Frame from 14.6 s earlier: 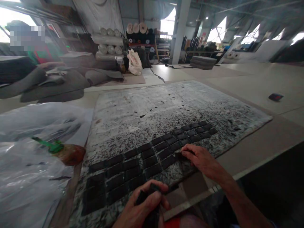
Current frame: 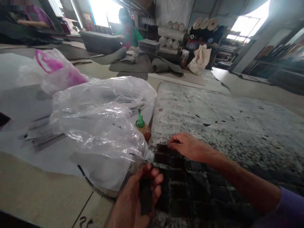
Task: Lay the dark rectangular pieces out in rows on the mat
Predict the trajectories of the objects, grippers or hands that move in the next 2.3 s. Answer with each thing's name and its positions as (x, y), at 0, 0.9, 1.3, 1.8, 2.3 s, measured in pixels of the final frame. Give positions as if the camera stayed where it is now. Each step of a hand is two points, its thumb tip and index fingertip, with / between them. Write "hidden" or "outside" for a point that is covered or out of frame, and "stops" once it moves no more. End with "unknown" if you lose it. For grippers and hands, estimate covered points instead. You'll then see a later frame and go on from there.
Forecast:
stack of dark rectangular pieces: (146, 195) (164, 219) (166, 222) hidden hidden
left hand: (150, 172)/(150, 167) (152, 174)/(168, 169) (156, 175)/(170, 174) (149, 176)/(158, 172) (144, 177)/(152, 177)
right hand: (170, 145)/(170, 150) (170, 218)/(153, 200) (178, 205)/(171, 210) (185, 152)/(183, 155) (191, 159)/(181, 162)

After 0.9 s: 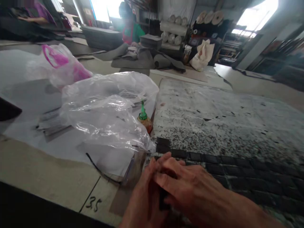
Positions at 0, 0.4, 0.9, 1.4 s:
left hand: (153, 161)/(168, 156) (157, 162)/(170, 161) (151, 161)/(159, 158) (147, 162)/(153, 162)
right hand: (170, 197)/(155, 182) (177, 187)/(171, 190) (185, 143)/(183, 146) (190, 150)/(181, 152)

